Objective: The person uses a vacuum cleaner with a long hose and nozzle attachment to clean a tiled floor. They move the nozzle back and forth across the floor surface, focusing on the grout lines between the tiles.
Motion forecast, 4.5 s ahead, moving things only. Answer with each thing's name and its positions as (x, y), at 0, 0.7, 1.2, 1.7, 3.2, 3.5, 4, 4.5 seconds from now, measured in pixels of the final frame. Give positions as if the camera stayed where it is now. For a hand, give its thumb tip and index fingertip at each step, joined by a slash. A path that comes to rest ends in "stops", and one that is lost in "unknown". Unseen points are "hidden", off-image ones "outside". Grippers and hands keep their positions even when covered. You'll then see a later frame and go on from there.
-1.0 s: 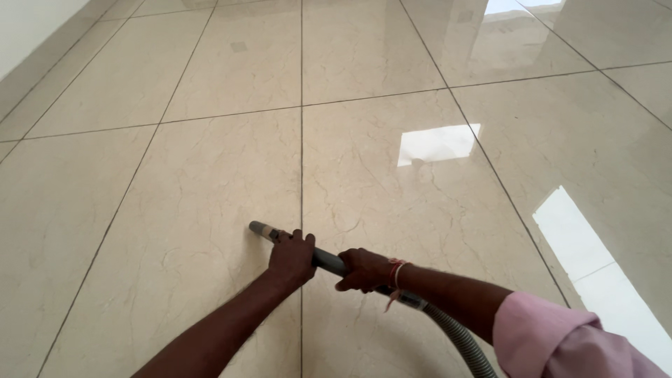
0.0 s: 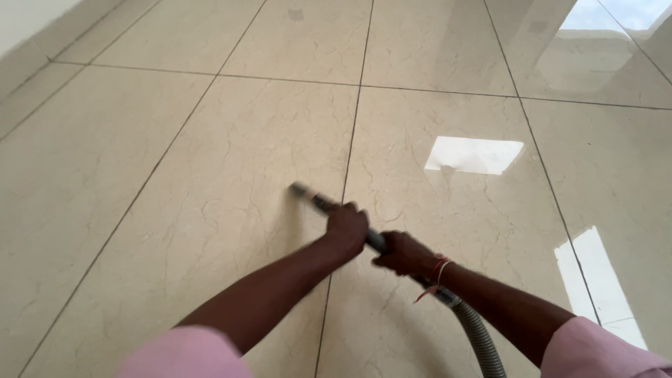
grey vacuum hose with nozzle: (375, 242) (352, 274) (400, 239) (387, 223) (469, 163) (428, 159) (329, 144) (399, 135)
left hand: (354, 242)/(355, 221) (316, 278)/(317, 260) (384, 239)/(387, 217) (376, 231)/(379, 209) (452, 163)/(454, 155) (414, 164)/(417, 154) (317, 148)/(319, 139) (388, 141)/(393, 124)
right hand: (373, 261)/(379, 250) (362, 297)/(366, 285) (406, 262)/(411, 248) (389, 245)/(395, 241) (455, 172)/(466, 168) (417, 169)/(425, 165) (334, 157)/(337, 152) (398, 148)/(403, 144)

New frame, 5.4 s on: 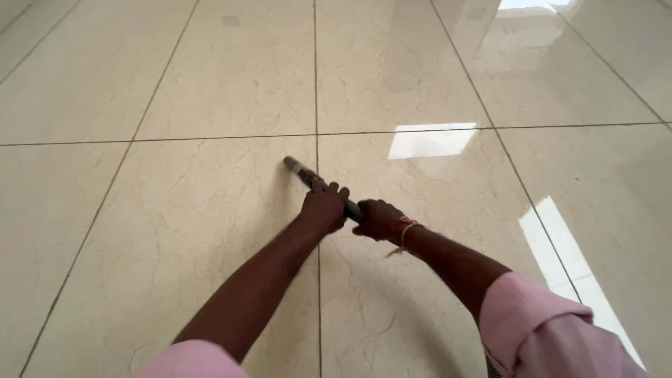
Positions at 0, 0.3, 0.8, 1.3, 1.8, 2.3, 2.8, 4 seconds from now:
grey vacuum hose with nozzle: (353, 211) (325, 233) (419, 207) (487, 247) (475, 202) (481, 191) (474, 159) (370, 165)
left hand: (341, 218)/(342, 193) (311, 241)/(307, 222) (405, 217)/(412, 184) (467, 244)/(484, 223) (457, 207)/(472, 186) (463, 192)/(467, 180) (457, 164)/(470, 148) (349, 166)/(350, 159)
right hand: (353, 230)/(359, 220) (329, 253)/(333, 244) (421, 224)/(426, 218) (478, 258)/(484, 260) (474, 220)/(479, 217) (478, 208)/(485, 201) (470, 175)/(481, 172) (365, 177)/(371, 165)

